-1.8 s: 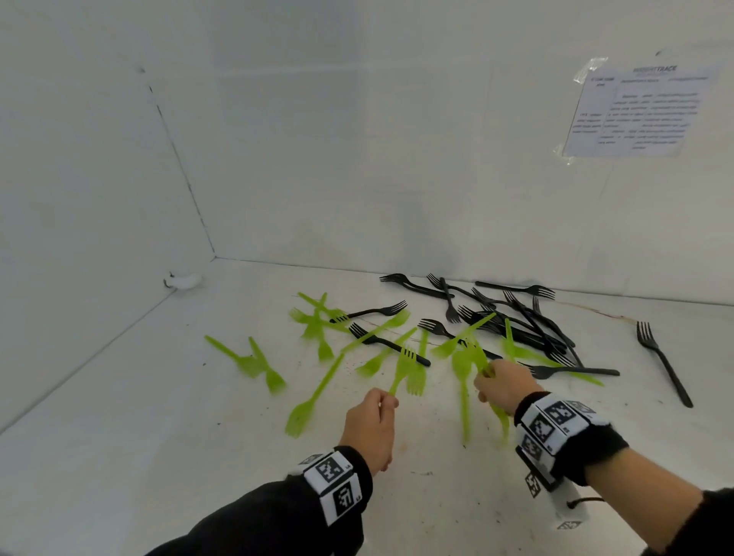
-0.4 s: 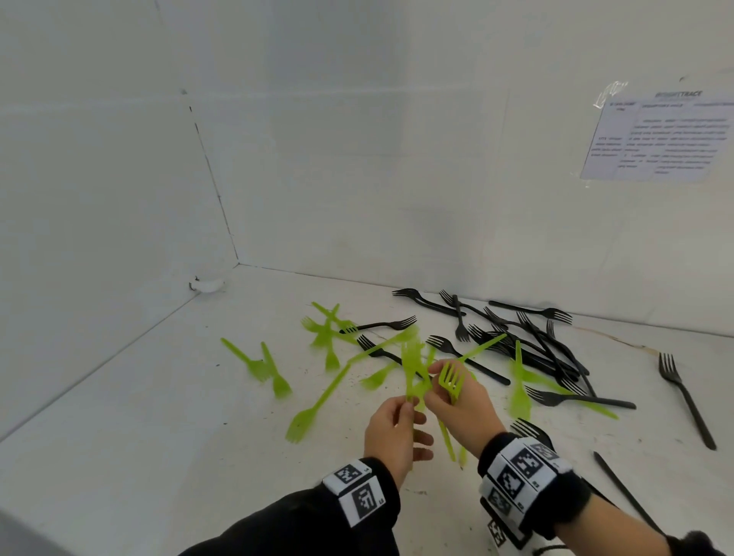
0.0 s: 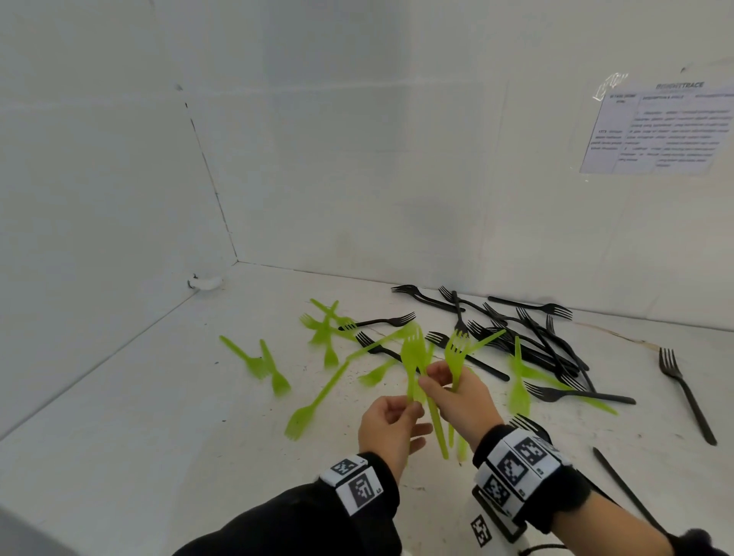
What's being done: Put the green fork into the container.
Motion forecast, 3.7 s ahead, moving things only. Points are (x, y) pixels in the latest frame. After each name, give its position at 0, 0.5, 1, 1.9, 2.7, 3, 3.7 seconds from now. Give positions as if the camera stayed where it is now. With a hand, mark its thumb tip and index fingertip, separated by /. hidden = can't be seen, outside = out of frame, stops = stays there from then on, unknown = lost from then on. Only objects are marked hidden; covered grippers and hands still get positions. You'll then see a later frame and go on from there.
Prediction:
bunch of green plastic forks: (412, 376) (407, 380) (404, 396) (387, 397) (390, 400) (386, 403) (330, 402)
left hand: (418, 403)/(417, 404) (416, 399)/(417, 402) (403, 399)/(408, 391) (391, 402)/(396, 392) (395, 413)/(394, 401) (394, 415)/(389, 404) (335, 410)/(348, 398)
right hand: (420, 376)/(426, 374) (411, 387)/(422, 384) (397, 382)/(403, 383) (388, 386)/(387, 384) (389, 392)/(394, 384) (382, 393)/(380, 392) (348, 364)/(343, 385)

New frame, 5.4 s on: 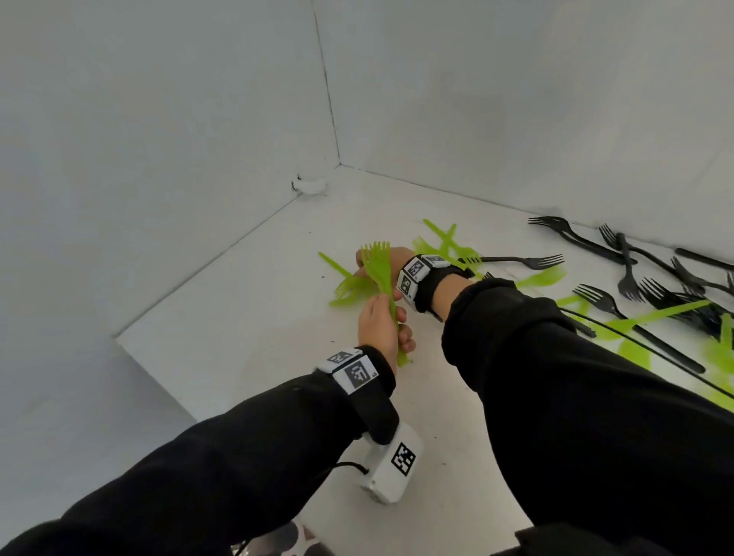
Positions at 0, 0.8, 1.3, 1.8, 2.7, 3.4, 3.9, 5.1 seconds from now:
bunch of green plastic forks: (385, 292) (481, 254) (541, 296) (543, 314) (535, 326) (523, 345) (496, 349) (468, 324)
left hand: (388, 300)/(404, 297) (480, 267)/(501, 274) (548, 310)/(569, 303) (548, 321)/(561, 313) (541, 337)/(562, 320) (518, 338)/(542, 329) (497, 314)/(534, 326) (468, 301)/(485, 307)
right hand: (366, 281)/(376, 280) (518, 242)/(513, 234) (559, 277)/(542, 287) (556, 308)/(535, 337) (552, 306)/(538, 337) (509, 316)/(516, 329) (496, 330)/(495, 334) (558, 319)/(531, 321)

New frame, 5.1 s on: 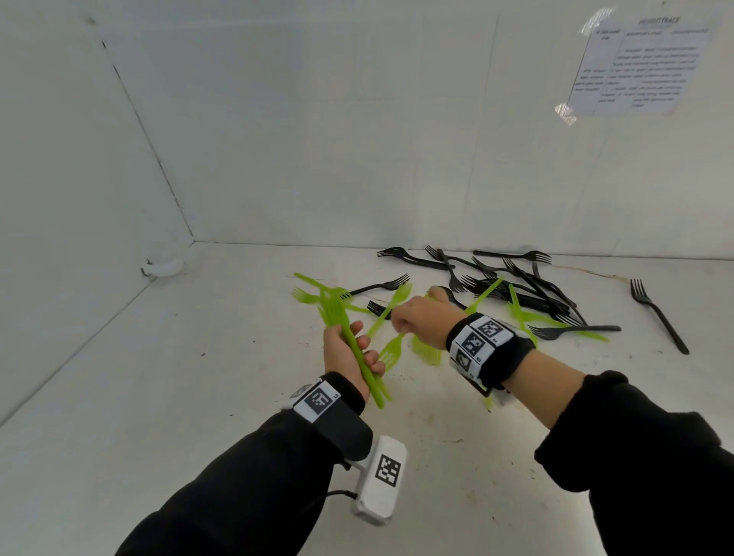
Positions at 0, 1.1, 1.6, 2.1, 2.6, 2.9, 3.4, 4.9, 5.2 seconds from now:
bunch of green plastic forks: (353, 346) (378, 360) (381, 363) (371, 354) (370, 361) (368, 364) (369, 366) (403, 362) (417, 362)
left hand: (347, 327)/(361, 327) (381, 342)/(382, 348) (384, 343)/(388, 347) (378, 338)/(381, 339) (375, 343)/(382, 345) (370, 345)/(378, 348) (371, 348)/(379, 350) (398, 343)/(425, 345) (413, 338)/(432, 341)
right hand: (416, 319)/(399, 328) (432, 320)/(422, 304) (418, 293)/(428, 292) (385, 306)/(398, 304) (363, 278)/(366, 286) (337, 314)/(322, 303) (305, 267)/(317, 265) (406, 368)/(416, 365) (416, 368)/(427, 369)

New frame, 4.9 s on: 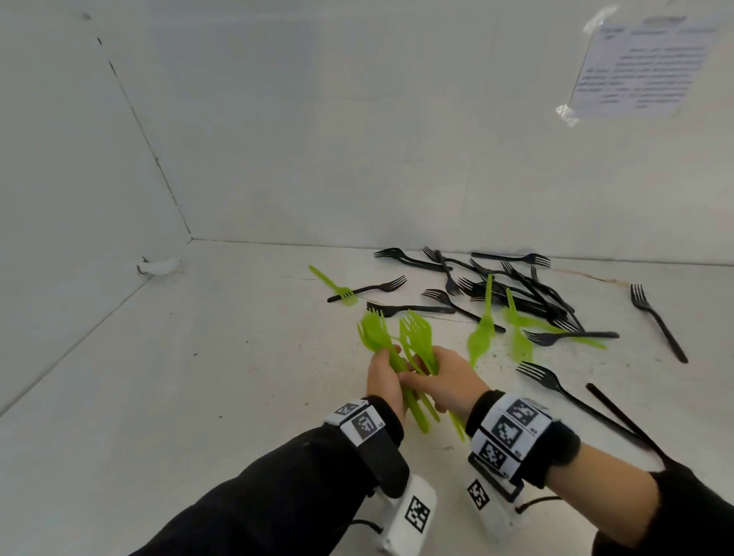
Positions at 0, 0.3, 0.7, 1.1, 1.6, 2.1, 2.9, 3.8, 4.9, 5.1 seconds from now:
bunch of green plastic forks: (393, 367) (408, 367) (430, 362) (456, 364) (463, 355) (462, 354) (450, 355) (451, 357) (483, 367) (492, 371)
left hand: (389, 347)/(417, 349) (404, 343)/(424, 346) (428, 344)/(442, 340) (450, 345)/(472, 342) (455, 337)/(464, 333) (453, 332)/(465, 328) (443, 338)/(455, 333) (450, 337)/(460, 340) (489, 348)/(495, 348) (494, 350)/(503, 350)
right hand: (396, 373)/(406, 370) (406, 374)/(418, 375) (434, 347)/(433, 344) (454, 343)/(473, 350) (461, 339)/(464, 346) (464, 339)/(458, 339) (446, 344)/(444, 336) (467, 341)/(463, 338) (495, 332)/(493, 341) (496, 342)/(500, 335)

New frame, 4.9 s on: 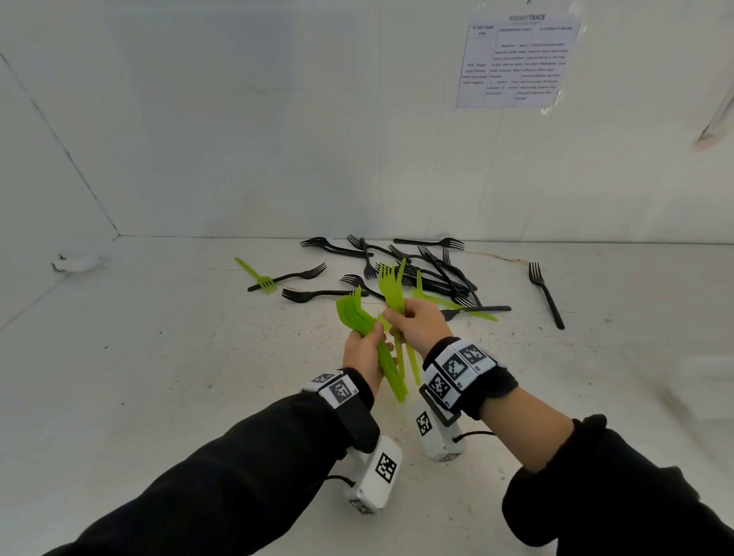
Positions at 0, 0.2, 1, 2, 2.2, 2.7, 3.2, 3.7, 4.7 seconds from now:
bunch of green plastic forks: (374, 342) (380, 345) (384, 345) (372, 346) (369, 347) (365, 350) (363, 352) (369, 358) (367, 338)
left hand: (379, 324)/(384, 324) (383, 325)/(389, 325) (386, 333)/(394, 326) (368, 329)/(380, 329) (365, 330)/(377, 326) (366, 340)/(372, 330) (366, 337)/(372, 328) (373, 341)/(379, 332) (378, 340)/(386, 332)
right hand: (382, 309)/(383, 317) (383, 318)/(393, 312) (395, 317)/(396, 312) (369, 321)/(371, 313) (365, 321)/(365, 320) (369, 322)/(368, 327) (362, 320)/(367, 331) (348, 314)/(361, 293) (355, 320)/(352, 281)

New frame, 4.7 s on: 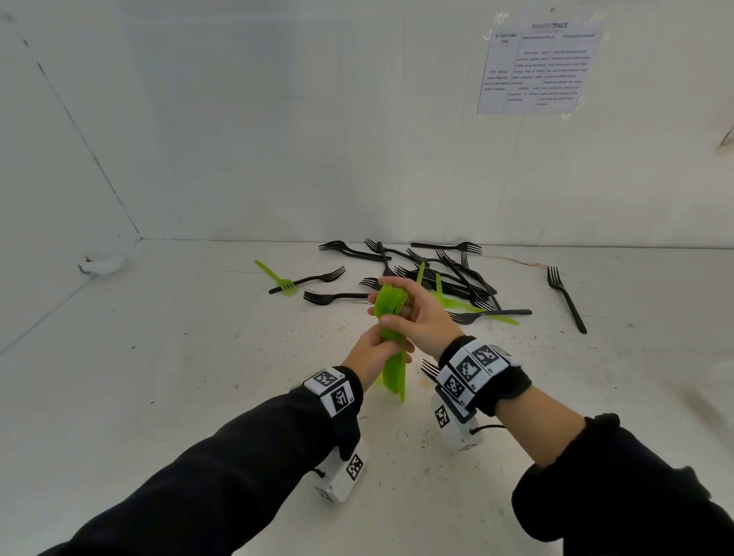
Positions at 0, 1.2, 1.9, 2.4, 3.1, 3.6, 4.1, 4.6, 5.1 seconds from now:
bunch of green plastic forks: (393, 339) (297, 331) (266, 313) (326, 321) (377, 332) (397, 337) (409, 330) (422, 336) (430, 334)
green plastic fork: (276, 277) (276, 277) (240, 301) (402, 270) (446, 306) (443, 285) (432, 285) (444, 298) (443, 309)
left hand: (404, 342)/(412, 333) (305, 313)/(307, 318) (267, 298)/(270, 302) (331, 304)/(332, 311) (378, 313)/(383, 321) (398, 319)/(403, 326) (406, 309)/(418, 321) (422, 316)/(430, 324) (427, 313)/(435, 310)
right hand: (382, 322)/(379, 283) (311, 268)/(295, 268) (253, 282)/(254, 284) (411, 275)/(396, 276) (451, 296)/(432, 298) (441, 285)/(437, 277) (435, 285)/(445, 294) (434, 302)/(444, 315) (428, 308)/(427, 308)

